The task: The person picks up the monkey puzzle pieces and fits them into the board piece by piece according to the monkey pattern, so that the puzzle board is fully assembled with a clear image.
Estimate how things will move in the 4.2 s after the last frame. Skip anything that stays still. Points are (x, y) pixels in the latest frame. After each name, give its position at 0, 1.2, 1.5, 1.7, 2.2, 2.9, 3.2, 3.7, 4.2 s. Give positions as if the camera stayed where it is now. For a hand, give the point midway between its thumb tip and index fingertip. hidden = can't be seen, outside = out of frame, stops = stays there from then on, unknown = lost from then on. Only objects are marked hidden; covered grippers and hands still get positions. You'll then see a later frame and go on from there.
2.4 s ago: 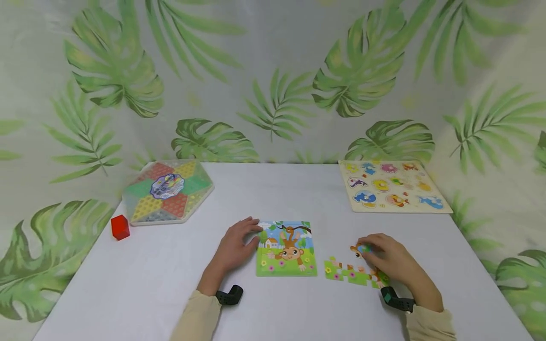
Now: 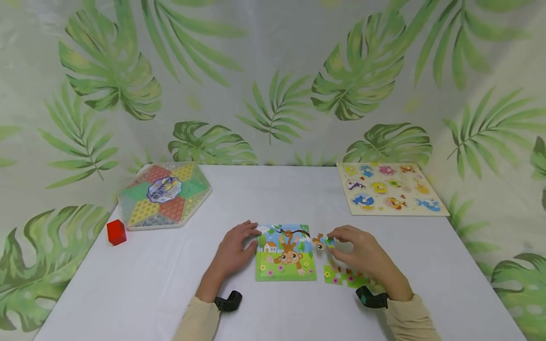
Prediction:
puzzle piece with monkey eye: (322, 242) (298, 252) stops
right hand: (332, 243) (307, 252) (305, 253) (305, 254) (305, 254) (322, 256) (331, 264) (335, 270) (335, 269)

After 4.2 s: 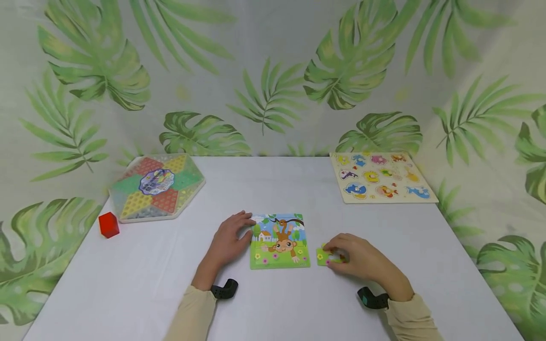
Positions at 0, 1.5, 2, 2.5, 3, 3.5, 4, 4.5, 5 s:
green corner puzzle piece with yellow and pink flowers: (328, 257) (276, 253) (267, 255) stops
right hand: (328, 257) (279, 252) (271, 256) stops

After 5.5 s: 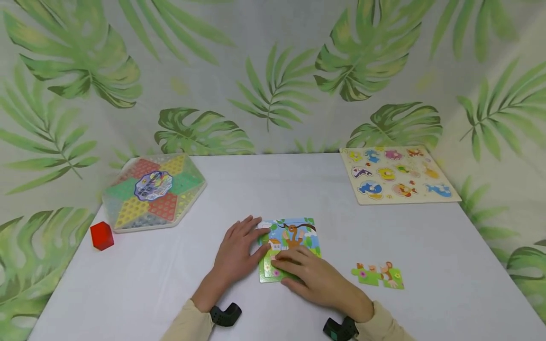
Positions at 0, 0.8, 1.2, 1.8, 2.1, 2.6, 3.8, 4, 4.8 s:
green puzzle piece with pink flower: (367, 275) (367, 275) (367, 275) (367, 275) (367, 275) hidden (360, 262) stops
right hand: (279, 271) (280, 271) (280, 271) (280, 273) (281, 273) (313, 266) (364, 260) stops

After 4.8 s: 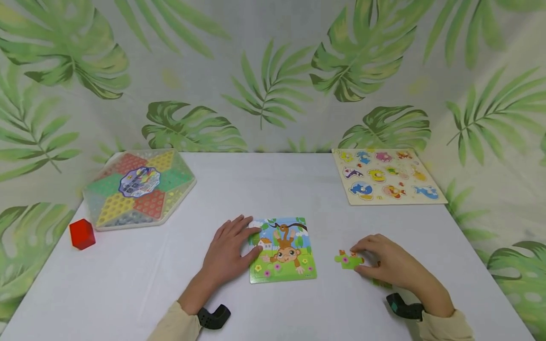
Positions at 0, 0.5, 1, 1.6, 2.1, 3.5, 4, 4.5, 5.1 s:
green puzzle piece with pink flower: (350, 260) (347, 253) (333, 243) (305, 242) (296, 252) (282, 270) stops
right hand: (356, 260) (354, 255) (339, 244) (314, 240) (304, 252) (289, 267) (289, 268) (296, 268) (316, 265)

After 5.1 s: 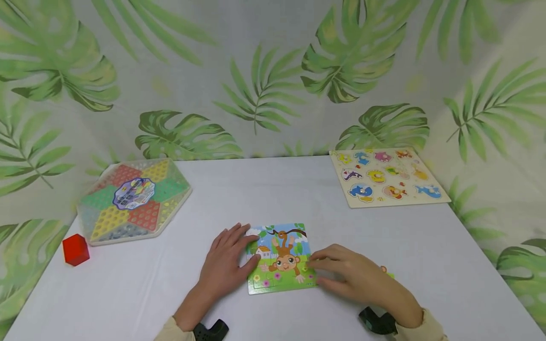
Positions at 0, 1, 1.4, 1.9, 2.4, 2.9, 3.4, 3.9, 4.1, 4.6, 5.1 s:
green corner puzzle piece with monkey arm: (386, 275) (386, 275) (386, 275) (386, 275) (384, 278) (383, 277) (385, 277) (368, 271) (366, 271) (365, 270) (359, 265)
right hand: (315, 272) (349, 259) (366, 258) (371, 262) (376, 268) (377, 268) (377, 269) (362, 265) (358, 265) (362, 270) (357, 268)

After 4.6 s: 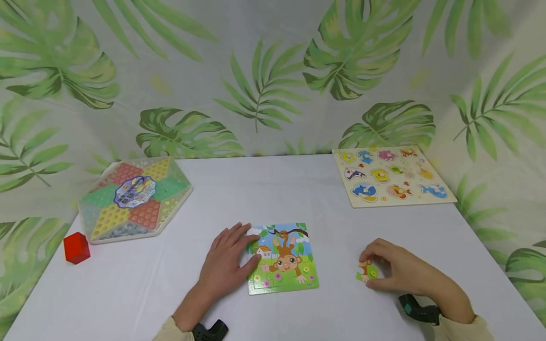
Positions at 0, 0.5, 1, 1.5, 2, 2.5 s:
green corner puzzle piece with monkey arm: (368, 273) (362, 268) (343, 265) (318, 268) (304, 272) hidden
right hand: (364, 271) (359, 269) (342, 266) (320, 268) (305, 272) unknown

